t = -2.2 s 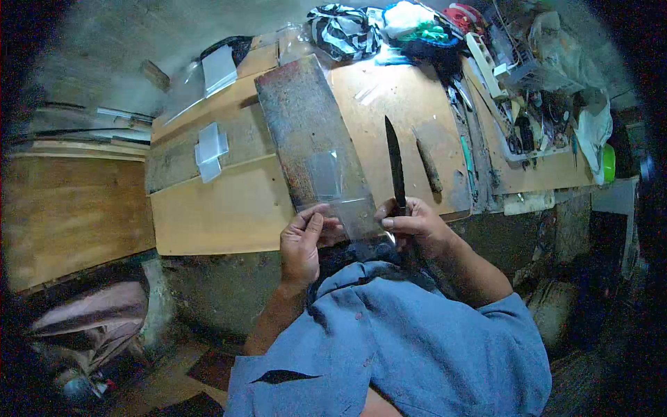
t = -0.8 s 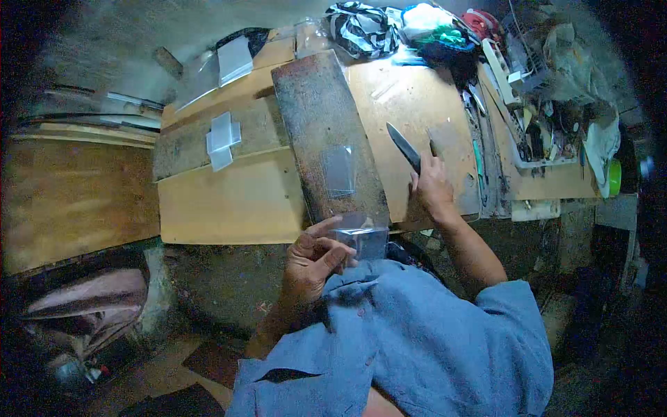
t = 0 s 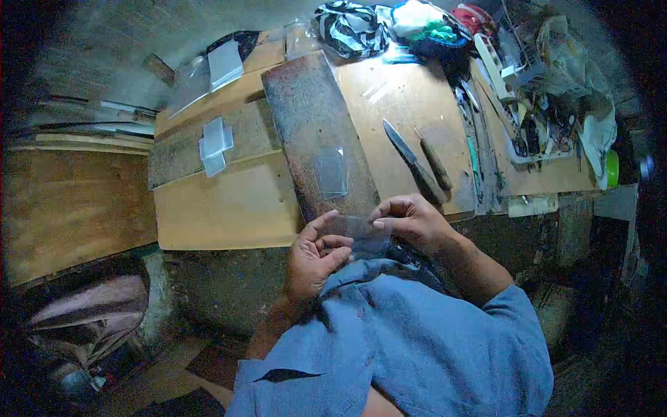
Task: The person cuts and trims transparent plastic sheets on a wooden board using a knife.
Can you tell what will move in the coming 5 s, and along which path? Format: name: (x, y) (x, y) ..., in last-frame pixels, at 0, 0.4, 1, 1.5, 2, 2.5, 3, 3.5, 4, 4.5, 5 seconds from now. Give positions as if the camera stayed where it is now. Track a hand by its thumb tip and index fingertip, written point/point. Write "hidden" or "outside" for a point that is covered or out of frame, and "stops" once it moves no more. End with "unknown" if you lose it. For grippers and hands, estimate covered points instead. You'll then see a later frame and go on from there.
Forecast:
transparent plastic sheet: (360, 236) (364, 235) (355, 233) (353, 232) (352, 237) (357, 246) (351, 240) (347, 238) (347, 234) (352, 246) (341, 242)
small clear plastic strip: hidden (385, 159) (426, 131) hidden hidden hidden hidden hidden hidden hidden hidden
left hand: (348, 250)/(335, 213) (345, 252)/(336, 219) (336, 250)/(323, 216) (332, 240)/(334, 239) (330, 241)/(331, 239) (335, 263)/(340, 263) (336, 248)/(339, 248) (323, 242)/(328, 247) (321, 241)/(323, 245) (342, 253)/(341, 254) (341, 237)/(340, 235)
right hand: (377, 226)/(375, 223) (410, 172)/(408, 175) (431, 137)/(432, 131) (376, 227)/(372, 225) (378, 235)/(375, 237) (393, 225)/(373, 227) (373, 247)/(376, 213) (374, 241)/(375, 238) (374, 236)/(375, 234) (365, 236)/(364, 223) (348, 258)/(351, 249)

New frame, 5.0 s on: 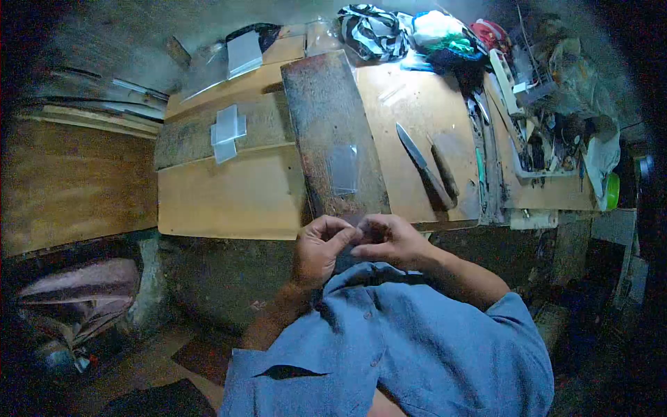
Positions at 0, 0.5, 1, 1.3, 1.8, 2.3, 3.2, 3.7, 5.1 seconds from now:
kitchen knife with dark handle: (424, 166) (424, 166) (424, 166) (424, 166) (420, 165) (402, 219) (375, 236) (368, 236) (390, 179)
transparent plastic sheet: (352, 236) (367, 242) (360, 239) (358, 224) (339, 218) (320, 209) (342, 236) (348, 241) (352, 229)
left hand: (353, 230)/(352, 228) (359, 249)/(360, 245) (356, 237)/(357, 240) (349, 229)/(352, 235) (326, 225)/(331, 233) (302, 213)/(311, 221) (345, 250)/(348, 249) (360, 258)/(361, 262) (344, 239)/(346, 239)
right hand: (358, 252)/(362, 243) (371, 232)/(372, 227) (372, 231)/(370, 234) (387, 211)/(387, 203) (430, 183)/(433, 170) (444, 239)/(436, 220) (410, 254)/(398, 235) (402, 245)/(392, 231) (370, 223)/(381, 209)

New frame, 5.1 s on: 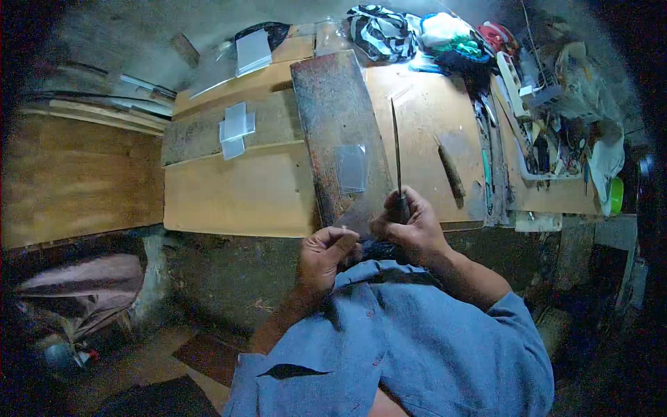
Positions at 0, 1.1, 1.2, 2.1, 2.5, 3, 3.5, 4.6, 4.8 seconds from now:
kitchen knife with dark handle: (399, 177) (387, 235) (386, 231) (373, 223) (392, 181) (372, 119) (417, 65) (444, 152) (438, 166)
transparent plastic sheet: (361, 226) (313, 197) (313, 195) (353, 230) (350, 214) (351, 157) (351, 163) stops
transparent plastic sheet: (400, 95) (400, 95) (400, 95) (400, 95) (400, 95) (400, 95) (399, 97) (390, 195) (388, 214)
left hand: (352, 236)/(355, 237) (296, 208)/(304, 211) (299, 211)/(308, 214) (360, 248)/(360, 250) (356, 227)/(357, 231) (326, 212)/(315, 198) (315, 226)/(305, 213) (385, 213)/(381, 198) (373, 218)/(381, 222)
right hand: (378, 220)/(390, 207) (410, 257)/(408, 238) (410, 256)/(406, 239) (405, 237)/(402, 220) (376, 210)/(380, 199) (363, 142)/(371, 136) (407, 86)/(421, 86) (413, 189)/(418, 188) (407, 209)/(410, 203)

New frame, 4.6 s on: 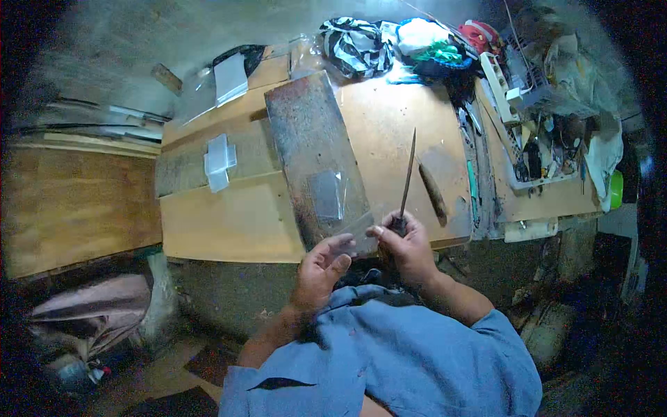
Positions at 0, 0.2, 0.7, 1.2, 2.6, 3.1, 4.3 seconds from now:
kitchen knife with dark handle: (405, 193) (399, 208) (361, 221) (340, 229) (299, 223) (286, 218) (341, 214)
transparent plastic sheet: (357, 232) (355, 253) (315, 270) (291, 266) (279, 258) (258, 239) (284, 255)
left hand: (348, 255)/(349, 236) (338, 259)/(347, 261) (301, 266)/(311, 270) (266, 262)/(279, 271) (286, 276)/(289, 277) (257, 246)/(261, 244) (269, 261)/(266, 250)
right hand: (378, 228)/(384, 226) (371, 249)/(376, 242) (337, 261)/(340, 259) (315, 262)/(319, 263) (286, 266)/(285, 253) (271, 266)/(276, 246) (303, 257)/(316, 237)

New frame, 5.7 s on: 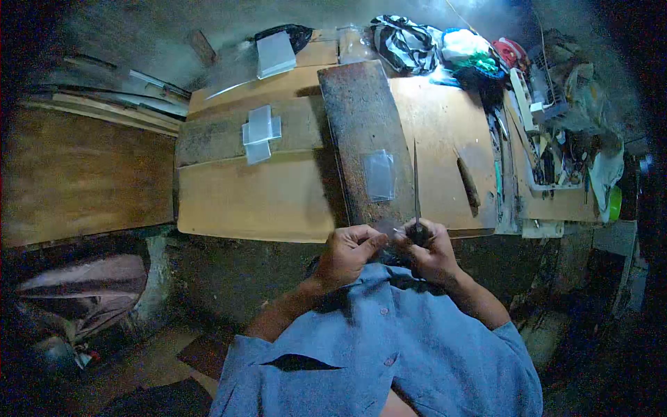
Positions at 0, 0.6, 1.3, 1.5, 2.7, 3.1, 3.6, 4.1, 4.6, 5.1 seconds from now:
kitchen knife with dark handle: (417, 203) (407, 239) (404, 240) (397, 238) (421, 184) (421, 179) (421, 180) (418, 192) (409, 242) (391, 231)
transparent plastic sheet: (388, 236) (350, 207) (366, 227) (361, 227) (370, 222) (379, 228) (380, 230) (378, 224) (347, 203) (356, 219)
left hand: (383, 239)/(383, 246) (342, 209)/(347, 220) (365, 234)/(366, 237) (370, 241)/(370, 246) (369, 224)/(374, 225) (369, 232)/(374, 233) (370, 229)/(373, 229) (364, 223)/(367, 230) (326, 205)/(334, 212) (354, 233)/(358, 232)
right hand: (402, 243)/(401, 239) (429, 259)/(429, 249) (419, 260)/(425, 254) (412, 258)/(421, 252) (392, 226)/(403, 211) (393, 225)/(407, 208) (398, 226)/(409, 205) (410, 230)/(411, 210) (428, 263)/(425, 243) (408, 251)/(408, 235)

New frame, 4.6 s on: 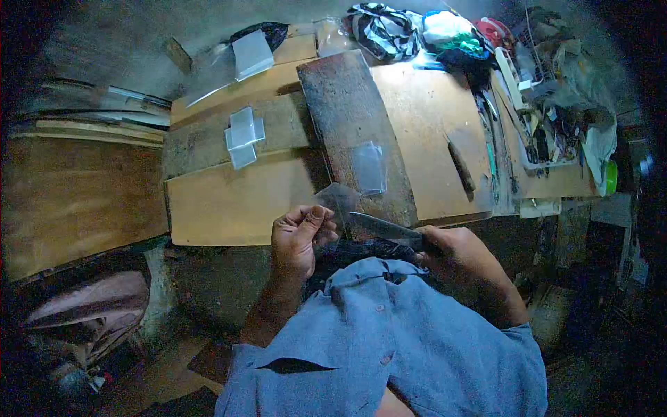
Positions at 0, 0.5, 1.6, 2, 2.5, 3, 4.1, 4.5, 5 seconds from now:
kitchen knife with dark handle: (404, 237) (385, 228) (394, 150) (375, 121) (429, 96) (401, 66) (368, 53) (376, 50) (413, 58)
transparent plastic sheet: (337, 202) (348, 219) (366, 187) (365, 165) (369, 170) stops
left hand: (315, 208)/(324, 213) (346, 234)/(351, 232) (361, 220)/(362, 218) (349, 218)/(345, 209) (340, 225)/(335, 218) (343, 233)/(336, 227) (349, 236)/(342, 232) (349, 234)/(343, 230) (351, 232)/(344, 226)
right hand: (426, 257)/(421, 236) (405, 247)/(403, 229) (375, 188)/(383, 172) (372, 152)/(376, 139) (420, 113)/(428, 115) (394, 83)/(410, 78) (379, 71)/(381, 64) (391, 68)/(391, 62) (422, 71)/(425, 65)

